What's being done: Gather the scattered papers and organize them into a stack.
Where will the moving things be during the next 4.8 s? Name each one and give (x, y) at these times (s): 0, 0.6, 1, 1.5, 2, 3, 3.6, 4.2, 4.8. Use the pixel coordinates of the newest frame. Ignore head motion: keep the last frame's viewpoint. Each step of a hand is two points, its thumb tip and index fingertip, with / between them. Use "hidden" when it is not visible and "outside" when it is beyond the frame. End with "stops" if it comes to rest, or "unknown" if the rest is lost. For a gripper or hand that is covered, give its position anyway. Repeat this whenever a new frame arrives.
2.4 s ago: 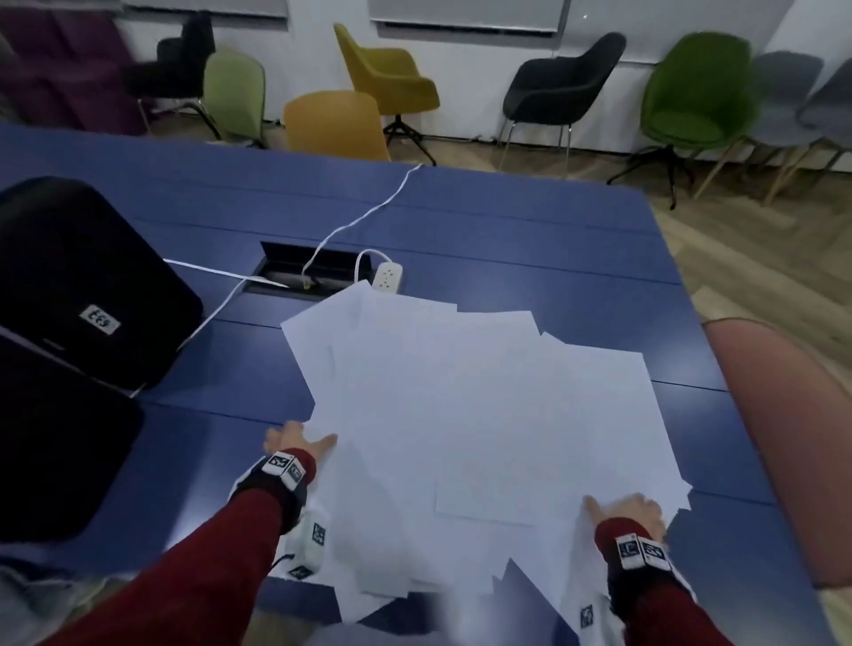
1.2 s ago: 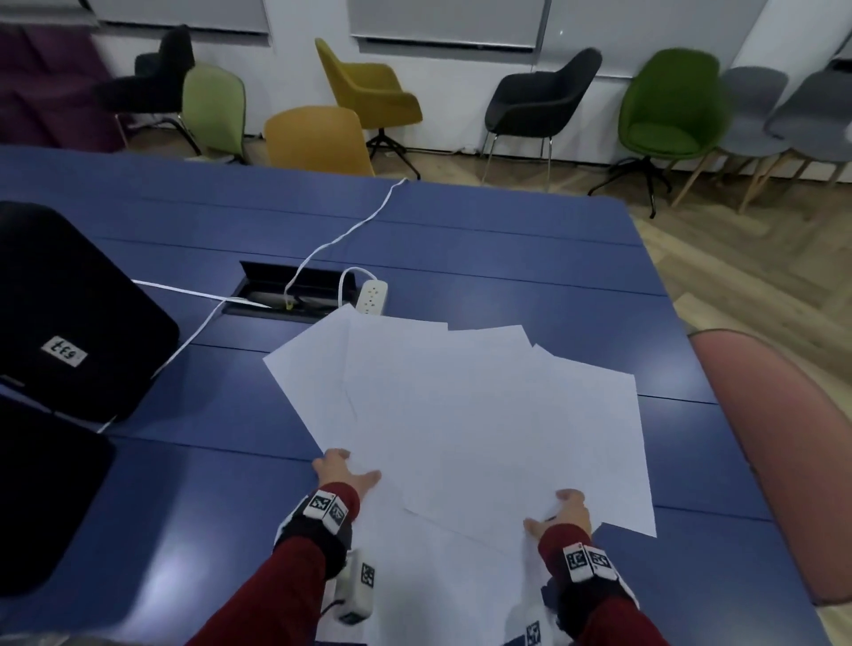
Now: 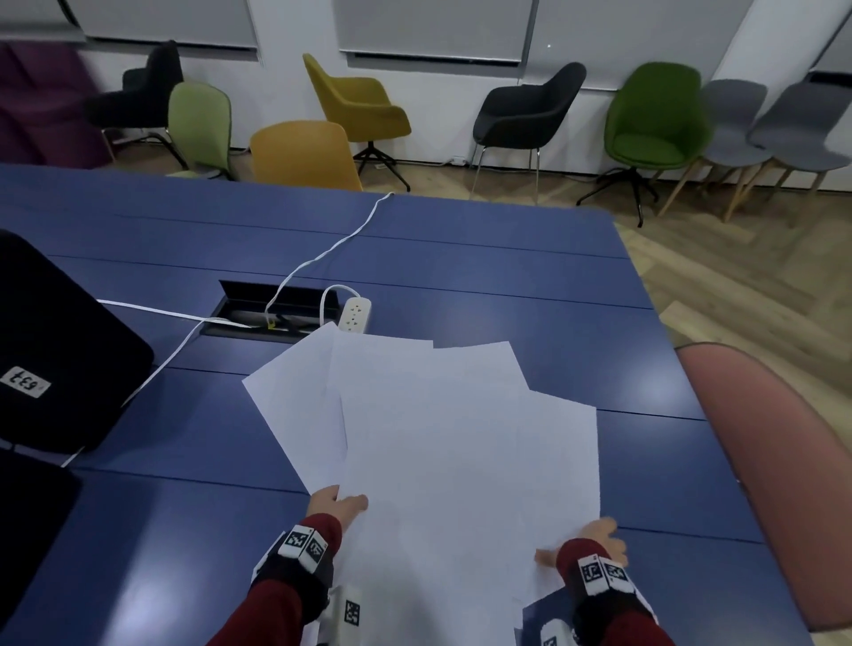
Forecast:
stack of white papers: (446, 477) (427, 485) (428, 484) (450, 493) (467, 505) (438, 505) (422, 514) (419, 521) (421, 524)
left hand: (364, 507)/(362, 504) (339, 496)/(335, 491) (361, 507)/(364, 496) (328, 488)/(293, 451) (345, 518)/(333, 455) (350, 469)/(352, 478) (360, 505)/(302, 463) (355, 514)/(307, 490) (334, 501)/(309, 484)
right hand: (533, 558)/(599, 542) (541, 542)/(530, 522) (509, 500)/(525, 508) unknown

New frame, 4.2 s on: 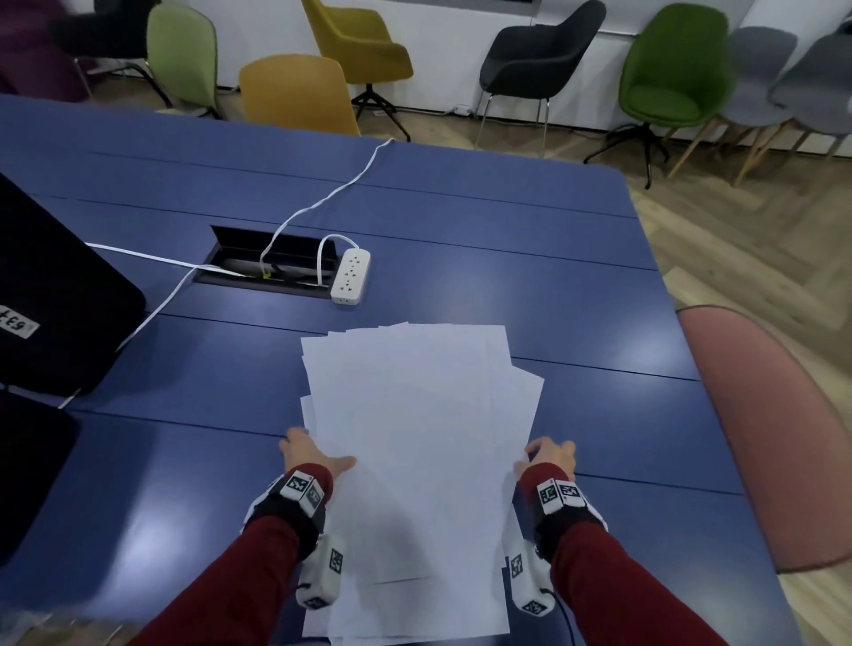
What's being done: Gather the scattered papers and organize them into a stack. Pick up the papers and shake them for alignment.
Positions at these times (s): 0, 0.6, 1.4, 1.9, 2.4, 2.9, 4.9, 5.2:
stack of white papers: (415, 469) (418, 471) (444, 466) (437, 465) (444, 475) (440, 476) (499, 257) (499, 280)
left hand: (353, 461)/(306, 438) (333, 448)/(308, 432) (382, 458)/(354, 436) (380, 459)/(345, 434) (398, 442)/(357, 433) (394, 451)/(350, 447) (391, 303)/(382, 287) (416, 312)/(400, 290)
right hand: (521, 467)/(524, 458) (500, 455)/(531, 452) (514, 458)/(536, 462) (487, 465)/(528, 460) (492, 474)/(518, 465) (482, 479)/(519, 478) (546, 320)/(565, 329) (530, 336)/(547, 332)

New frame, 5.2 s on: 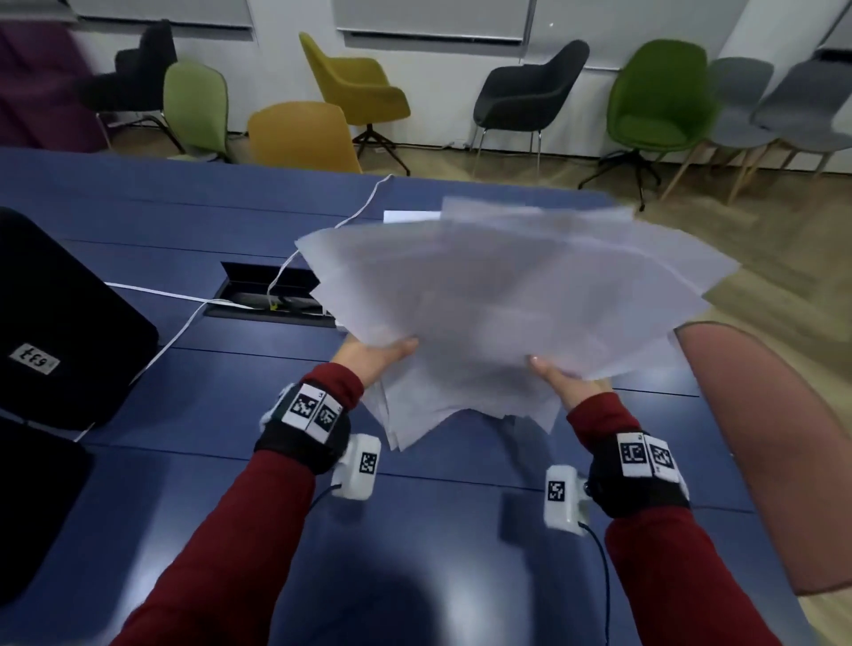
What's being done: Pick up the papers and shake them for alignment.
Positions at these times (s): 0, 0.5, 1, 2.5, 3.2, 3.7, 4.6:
stack of white papers: (493, 304) (531, 269) (491, 327) (485, 336) (487, 346) (483, 369) (493, 379)
left hand: (415, 336)/(399, 316) (436, 314)/(425, 294) (418, 333)/(407, 297) (394, 245)/(399, 269) (427, 238)/(414, 275) (415, 281)/(399, 279) (374, 325)/(381, 327)
right hand: (524, 356)/(543, 352) (571, 318)/(610, 310) (546, 353)/(572, 329) (508, 371)/(521, 348) (518, 354)/(528, 342) (512, 369)/(525, 356) (553, 381)/(558, 373)

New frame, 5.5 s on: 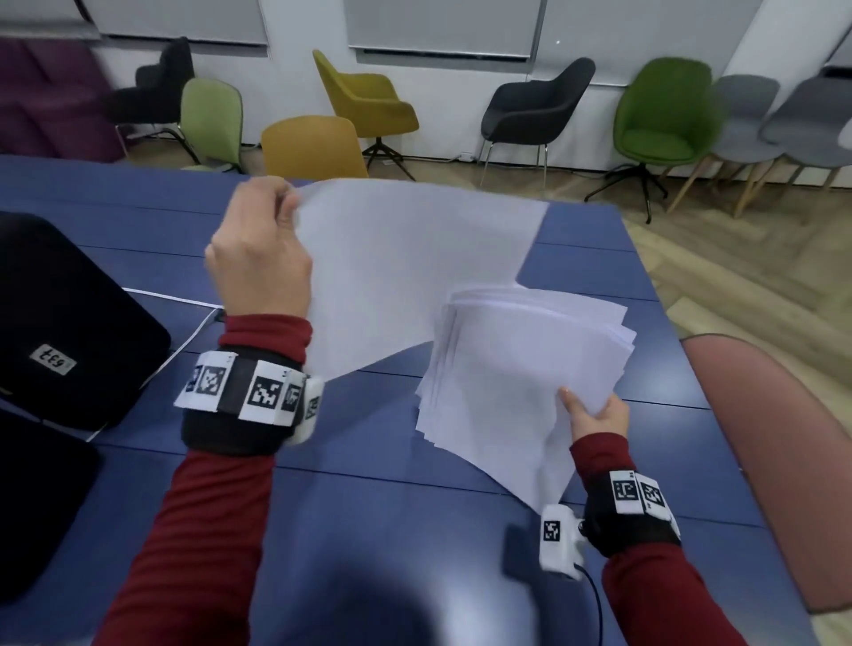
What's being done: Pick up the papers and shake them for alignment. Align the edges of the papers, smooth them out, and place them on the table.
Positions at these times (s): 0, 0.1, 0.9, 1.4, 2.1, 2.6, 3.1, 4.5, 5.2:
stack of white papers: (516, 386) (534, 371) (484, 367) (491, 371) (518, 349) (531, 365) (526, 360) (486, 384) (488, 393)
single white paper sheet: (406, 266) (366, 285) (459, 401) (472, 387) (483, 381) (500, 404) (498, 380) hidden hidden
left hand: (279, 191)/(283, 196) (251, 216)/(258, 211) (500, 314)/(478, 302) (465, 305)/(450, 242) (389, 313)/(398, 296) (426, 324)/(439, 318) (438, 263)/(442, 259) (432, 378)/(430, 353) (452, 357)/(439, 343)
right hand: (561, 389)/(571, 382) (578, 382)/(596, 379) (537, 358)/(536, 341) (530, 376)/(530, 376) (561, 368)/(564, 361) (577, 365)/(599, 361) (587, 377)/(610, 374) (540, 374)/(545, 356) (567, 340)/(565, 340)

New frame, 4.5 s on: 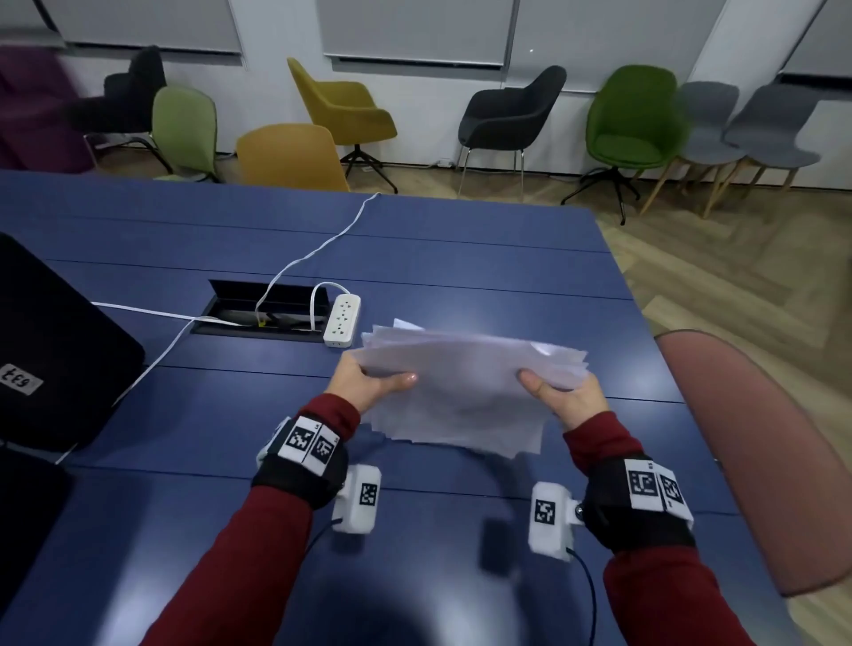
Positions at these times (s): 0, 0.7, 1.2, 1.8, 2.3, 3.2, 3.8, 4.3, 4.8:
stack of white papers: (466, 386) (468, 395) (462, 396) (470, 381) (464, 382) (453, 377) (470, 370) (463, 353) (443, 412)
left hand: (413, 382)/(410, 358) (432, 361)/(418, 348) (412, 311)/(407, 336) (436, 340)/(405, 323) (446, 339)/(435, 331) (405, 339)/(403, 332) (364, 378)/(359, 371) (381, 363)/(378, 351) (378, 389)/(370, 387)
right hand: (518, 374)/(523, 356) (542, 340)/(541, 340) (505, 370)/(532, 328) (543, 331)/(515, 365) (509, 344)/(513, 330) (508, 338)/(497, 337) (560, 341)/(551, 344) (550, 372)/(544, 369) (519, 390)/(519, 389)

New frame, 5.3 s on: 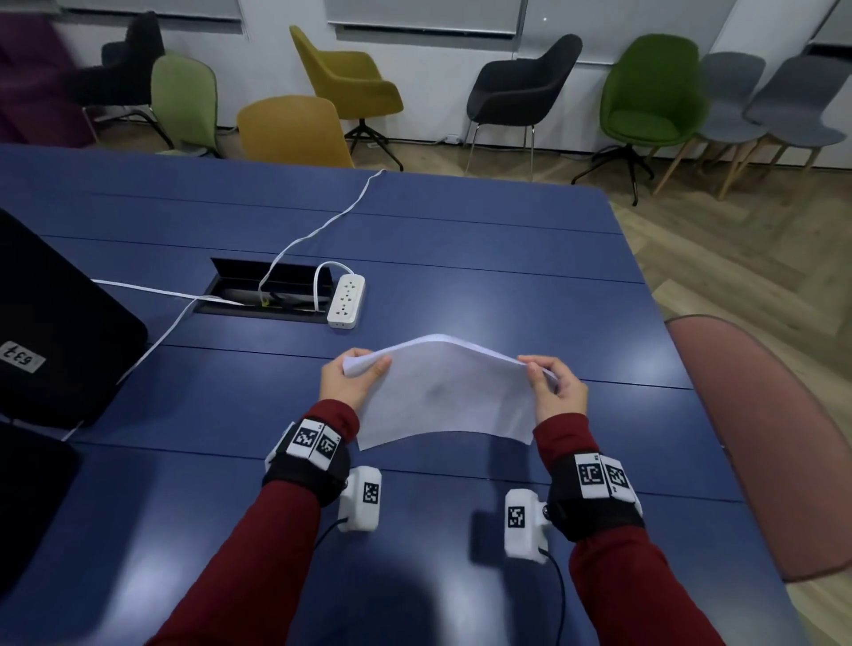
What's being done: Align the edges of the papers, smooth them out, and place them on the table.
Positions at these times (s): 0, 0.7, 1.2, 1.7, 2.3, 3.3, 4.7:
stack of white papers: (447, 389) (458, 359) (475, 360) (473, 371) (467, 367) (450, 374) (443, 396)
left hand: (390, 359)/(377, 363) (415, 337)/(402, 327) (424, 321)/(412, 310) (406, 308)/(409, 306) (422, 322)/(406, 330) (409, 348)/(414, 354) (393, 454)/(393, 450)
right hand: (529, 364)/(522, 364) (519, 340)/(515, 354) (515, 348)/(517, 346) (535, 325)/(519, 328) (515, 334)/(513, 343) (486, 366)/(490, 363) (488, 457)/(494, 452)

